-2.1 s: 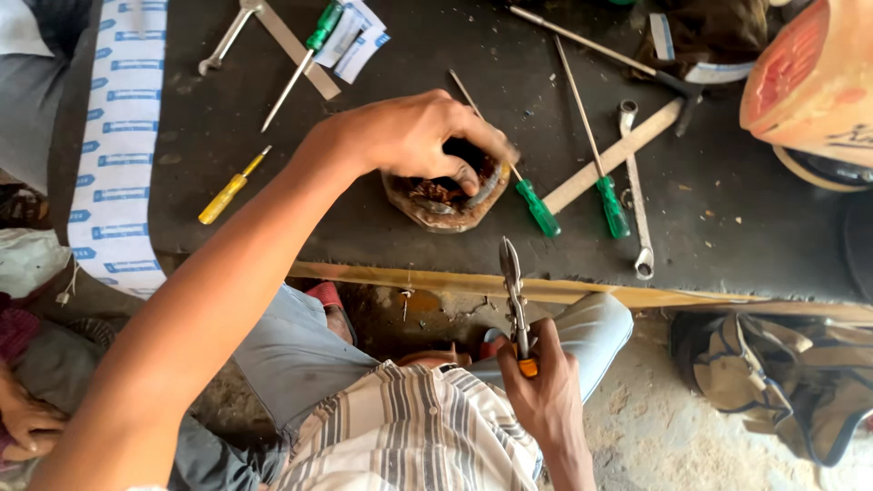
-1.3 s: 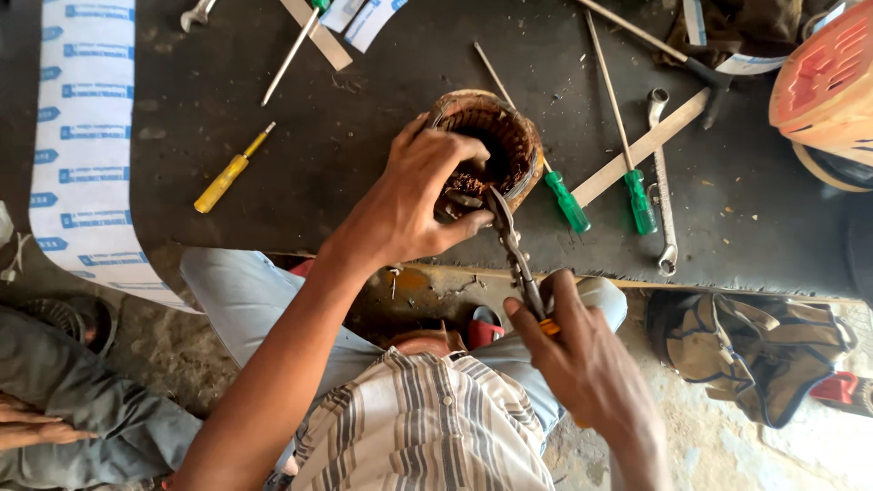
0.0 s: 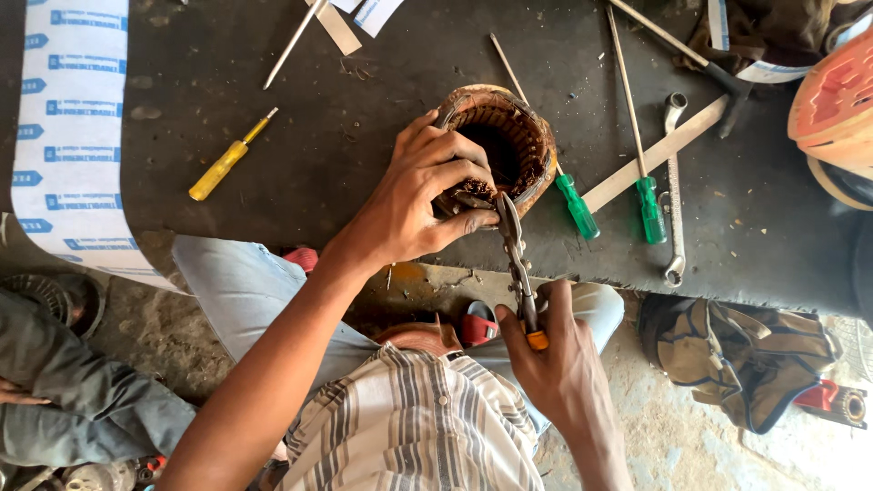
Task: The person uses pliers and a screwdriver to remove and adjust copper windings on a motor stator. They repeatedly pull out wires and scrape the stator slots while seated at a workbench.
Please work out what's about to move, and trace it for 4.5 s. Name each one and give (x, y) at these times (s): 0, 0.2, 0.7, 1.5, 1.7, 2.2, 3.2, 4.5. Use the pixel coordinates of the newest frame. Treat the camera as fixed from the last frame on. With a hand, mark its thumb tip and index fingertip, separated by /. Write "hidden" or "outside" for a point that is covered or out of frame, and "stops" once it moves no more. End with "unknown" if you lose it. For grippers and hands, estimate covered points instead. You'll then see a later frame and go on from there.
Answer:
right hand: (502, 311)/(537, 301) (503, 306)/(536, 305) (501, 303)/(534, 313) (509, 297)/(540, 303) (507, 304)/(537, 306) (500, 317)/(534, 314) (506, 311)/(520, 287) (514, 291)/(548, 290)

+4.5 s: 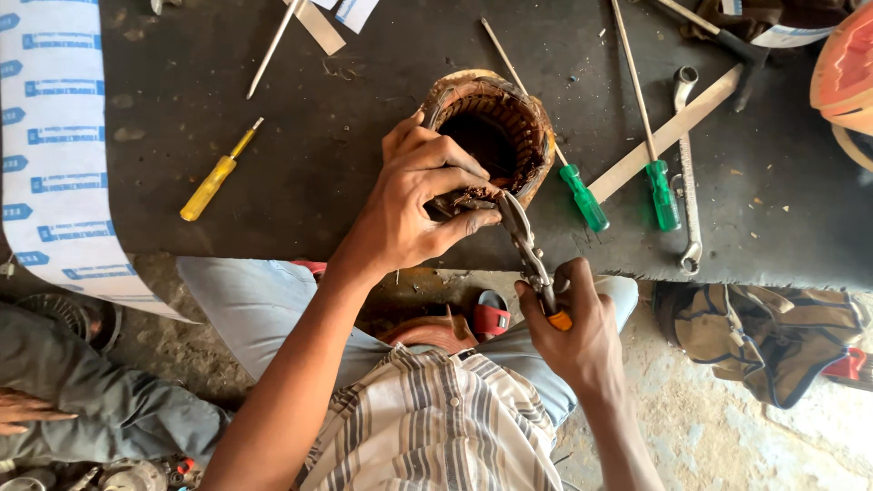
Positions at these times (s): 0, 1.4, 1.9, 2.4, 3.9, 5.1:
round motor stator with copper windings: (487, 140) (493, 148) (495, 153) (505, 157) (498, 154) (498, 149)
orange-handled cutting pliers: (536, 270) (538, 264) (575, 286) (561, 303) (559, 268) (525, 281)
left hand: (495, 224)/(490, 191) (505, 206)/(491, 187) (506, 206)/(498, 192) (524, 171)/(519, 149) (495, 222)/(490, 182) (494, 224)/(488, 190)
right hand: (523, 290)/(558, 287) (526, 289)/(550, 296) (556, 319)/(561, 316) (543, 334)/(548, 343) (553, 311)/(590, 277) (513, 304)/(541, 303)

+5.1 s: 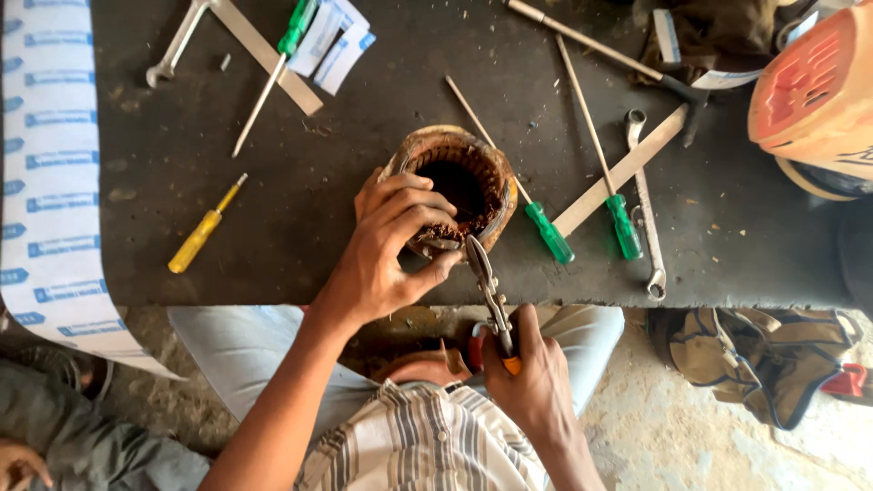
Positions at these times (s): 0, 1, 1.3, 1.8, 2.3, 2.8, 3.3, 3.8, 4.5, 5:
orange-handled cutting pliers: (496, 310) (507, 302) (511, 302) (509, 319) (509, 311) (516, 310) (521, 313) (521, 319) (519, 339) (525, 347)
left hand: (457, 259)/(448, 228) (454, 261)/(451, 227) (457, 259)/(452, 228) (454, 261)/(452, 229) (451, 268)/(454, 236) (454, 273)/(451, 244) (456, 273)/(454, 249) (474, 243)/(453, 219) (455, 220)/(458, 193) (462, 253)/(451, 223)
right hand: (487, 333)/(513, 331) (506, 327)/(537, 316) (509, 326)/(534, 317) (496, 352)/(534, 330) (492, 341)/(531, 324) (496, 341)/(528, 315) (510, 329)/(545, 319) (503, 344)/(536, 331) (506, 368)/(539, 356) (512, 376)/(537, 356)

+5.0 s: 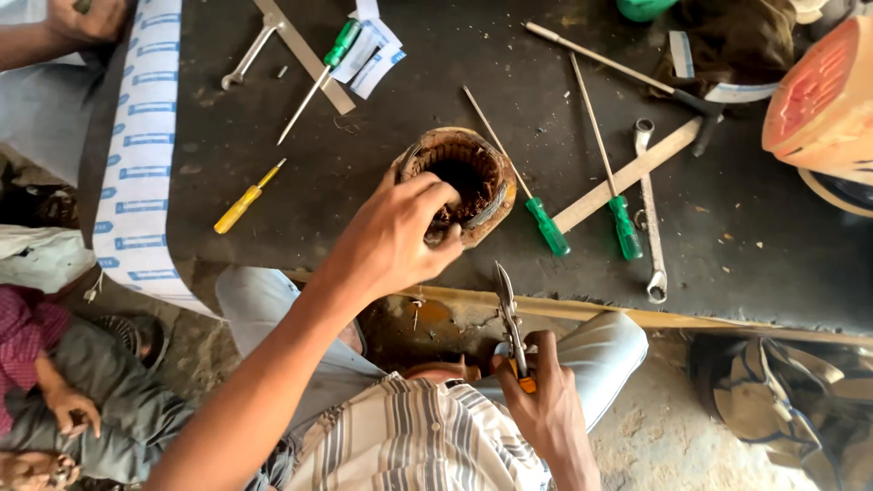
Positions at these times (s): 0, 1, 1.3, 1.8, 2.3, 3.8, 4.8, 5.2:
round motor stator with copper windings: (454, 187) (451, 181) (443, 176) stops
orange-handled cutting pliers: (513, 334) (490, 298) (489, 293) (489, 290) (497, 303) (494, 291) (487, 293) (491, 305)
left hand: (452, 230)/(444, 203) (404, 176)/(450, 191) (407, 183)/(449, 179) (417, 201)/(452, 217) (418, 206)/(451, 219) (423, 212)/(444, 223) (410, 212)/(449, 215) (409, 218)/(446, 221)
right hand: (498, 359)/(525, 345) (505, 365)/(473, 316) (503, 363)/(473, 313) (477, 321)/(513, 318) (481, 326)/(517, 323) (471, 310)/(506, 305) (469, 331)/(510, 315) (484, 326)/(511, 326)

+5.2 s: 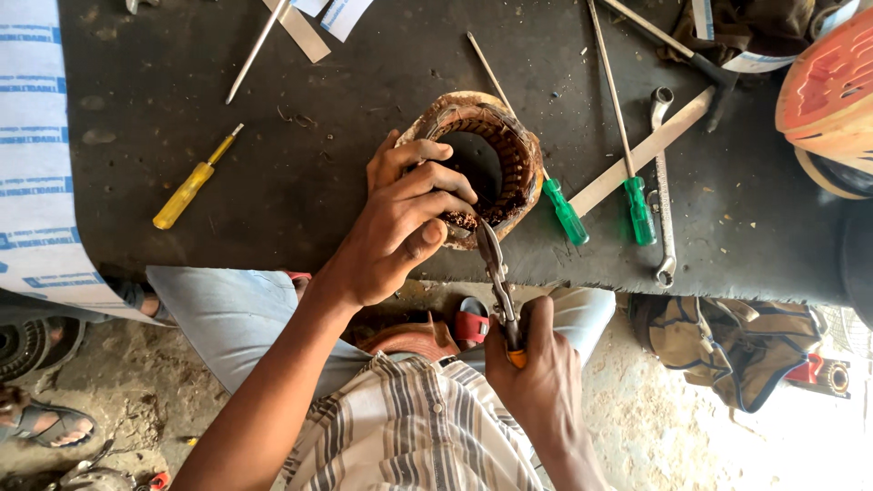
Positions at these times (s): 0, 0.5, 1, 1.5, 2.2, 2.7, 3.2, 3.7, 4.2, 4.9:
round motor stator with copper windings: (471, 166) (473, 171) (470, 170) (477, 171) (480, 174) (491, 179) (479, 172) (478, 171) (480, 174) (478, 182)
orange-handled cutting pliers: (502, 300) (498, 306) (505, 305) (505, 302) (502, 301) (513, 319) (507, 301) (503, 299) (501, 315) (580, 311)
left hand: (444, 232)/(464, 217) (441, 217)/(466, 214) (446, 227)/(462, 222) (446, 227)/(468, 224) (452, 228)/(468, 220) (456, 221)/(468, 216) (449, 212)/(464, 203) (447, 213)/(462, 210) (443, 209)/(464, 212) (460, 235)/(463, 209)
right hand: (495, 323)/(526, 323) (486, 330)/(521, 327) (493, 324)/(522, 317) (492, 317)/(522, 317) (483, 322)/(509, 325) (494, 354)/(517, 345) (486, 333)/(521, 329) (495, 327)/(525, 321) (478, 346)/(506, 345) (546, 329)/(568, 321)

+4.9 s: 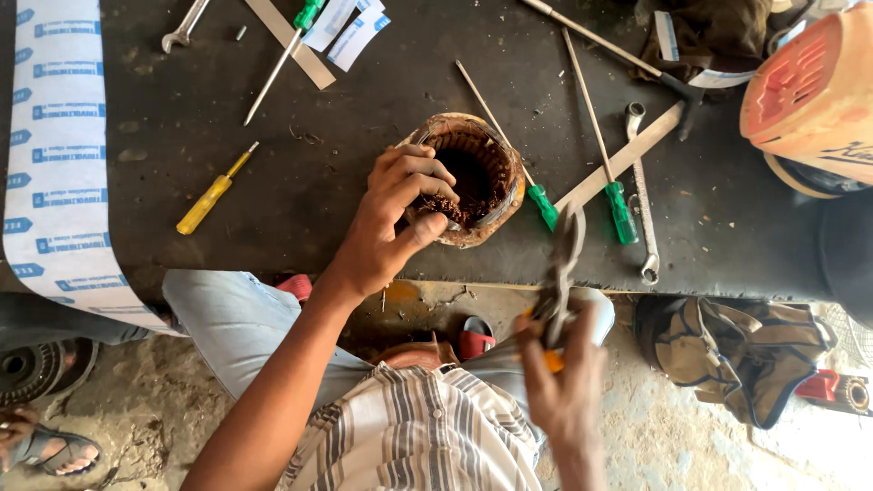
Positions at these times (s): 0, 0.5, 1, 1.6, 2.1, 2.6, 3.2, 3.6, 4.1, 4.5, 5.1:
round motor stator with copper windings: (460, 177) (464, 189) (453, 186) (447, 177) (453, 182) (456, 196) (469, 201) (456, 220) (438, 227) (457, 229) (433, 198)
orange-handled cutting pliers: (557, 293) (578, 196) (562, 217) stops
left hand: (444, 223)/(448, 204) (474, 238)/(453, 212) (461, 221)/(450, 209) (459, 229)/(449, 203) (458, 214)/(445, 209) (473, 239)/(453, 221) (463, 254)/(448, 227) (445, 267)/(433, 246) (391, 180)/(385, 146) (443, 241)/(411, 184) (414, 217)/(417, 174)
right hand: (530, 320)/(552, 313) (533, 228)/(600, 172) (458, 242)/(461, 155) (457, 214)/(458, 160) (481, 198)/(513, 185) (468, 219)/(491, 187) (479, 206)/(511, 188) (476, 211)/(512, 201) (510, 194)/(507, 177) (564, 197)/(513, 163) (509, 170)/(477, 134)

